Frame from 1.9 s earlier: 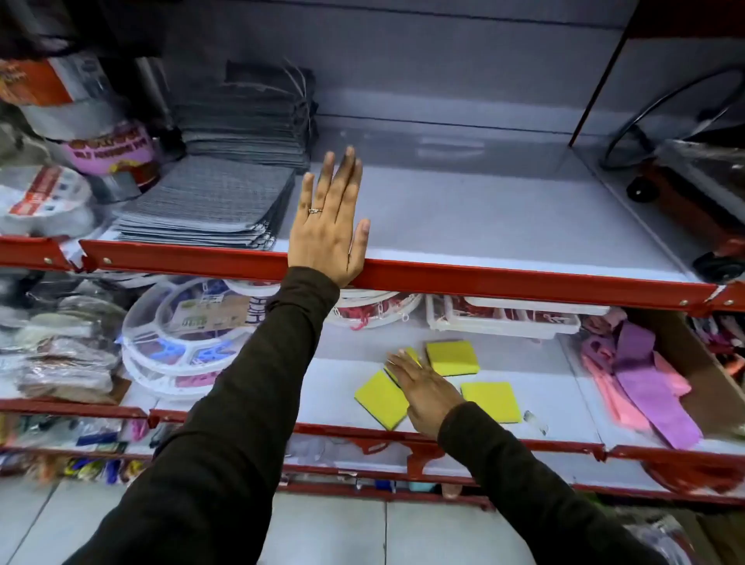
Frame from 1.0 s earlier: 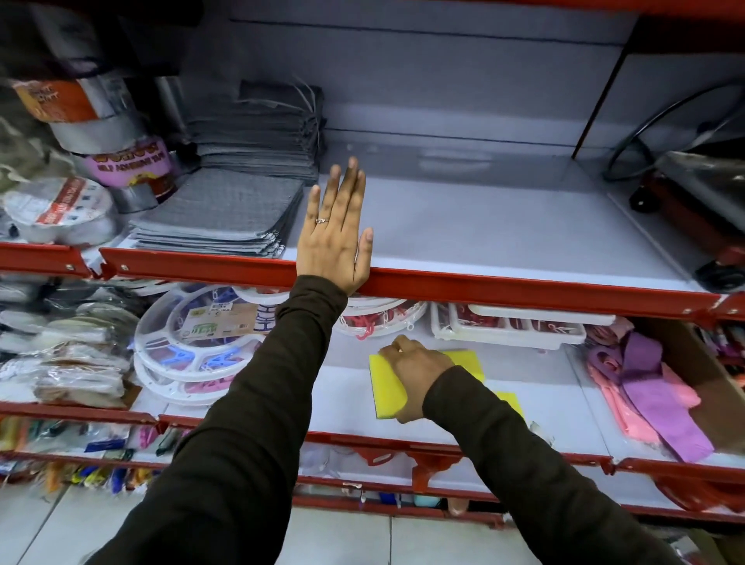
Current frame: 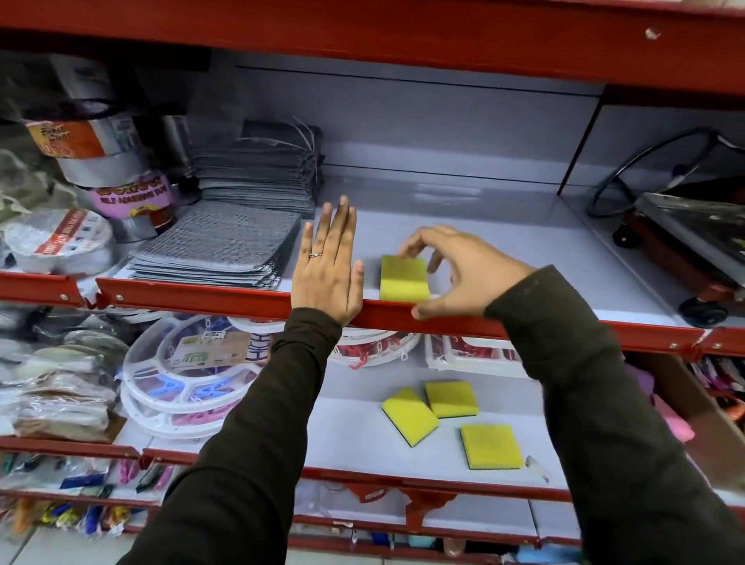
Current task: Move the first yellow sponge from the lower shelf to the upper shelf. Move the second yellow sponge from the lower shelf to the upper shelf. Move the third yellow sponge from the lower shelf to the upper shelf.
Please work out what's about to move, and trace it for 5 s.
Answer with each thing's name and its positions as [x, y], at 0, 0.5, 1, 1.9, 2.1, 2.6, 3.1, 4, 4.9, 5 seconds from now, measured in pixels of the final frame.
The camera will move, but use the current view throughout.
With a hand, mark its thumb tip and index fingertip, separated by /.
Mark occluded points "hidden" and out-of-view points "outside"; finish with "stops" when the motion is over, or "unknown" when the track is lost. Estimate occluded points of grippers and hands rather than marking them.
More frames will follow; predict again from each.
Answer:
yellow sponge: [410, 416] [405, 417] [404, 421] [453, 281] stops
yellow sponge: [451, 398] [451, 398] [451, 398] [451, 398] [451, 398] [445, 395] [427, 407] [517, 277] [509, 286] [509, 286]
right hand: [416, 327]/[402, 270] [435, 432]/[401, 386] [411, 454]/[405, 392] [456, 294]/[449, 228] [461, 323]/[451, 267] [433, 406]/[472, 386] [426, 428]/[447, 380] [532, 307]/[509, 243] [459, 438]/[510, 439] [455, 445]/[511, 445]

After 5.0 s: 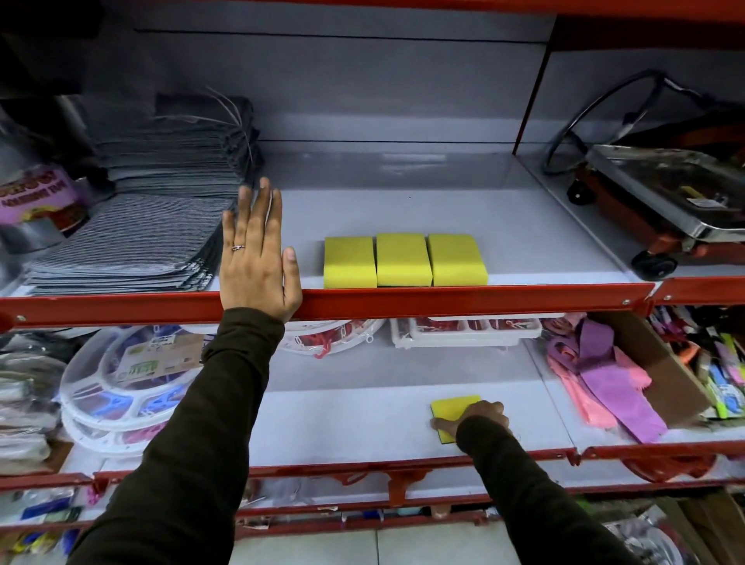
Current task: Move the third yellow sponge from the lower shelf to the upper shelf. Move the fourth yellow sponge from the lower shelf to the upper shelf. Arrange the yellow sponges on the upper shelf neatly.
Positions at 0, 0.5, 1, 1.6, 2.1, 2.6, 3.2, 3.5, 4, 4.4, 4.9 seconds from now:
yellow sponge: [349, 262] [349, 262] [349, 262] [349, 262] [342, 265] [335, 268] [338, 271] [338, 271] [331, 270] [341, 268] [343, 271]
yellow sponge: [403, 260] [403, 260] [403, 260] [403, 260] [398, 260] [388, 265] [391, 268] [391, 268] [387, 267] [395, 267] [397, 268]
yellow sponge: [455, 417] [457, 405] [530, 246] [518, 262] [523, 262] [523, 262] [523, 262] [505, 265] [495, 264] [500, 264] [503, 263]
left hand: [286, 243]/[266, 190] [287, 244]/[265, 189] [287, 245]/[264, 190] [297, 249]/[283, 197] [334, 289]/[339, 271] [333, 298]/[338, 277] [488, 305]/[462, 265] [467, 310]/[450, 276] [398, 288]/[388, 257] [387, 293]/[382, 261] [395, 296]/[385, 264]
right hand: [424, 423]/[481, 415] [447, 437]/[465, 376] [531, 289]/[517, 207] [496, 284]/[483, 221] [403, 330]/[395, 265] [391, 341]/[383, 272] [494, 327]/[505, 266] [482, 334]/[490, 270] [462, 322]/[454, 267] [472, 318]/[458, 276] [470, 322]/[461, 279]

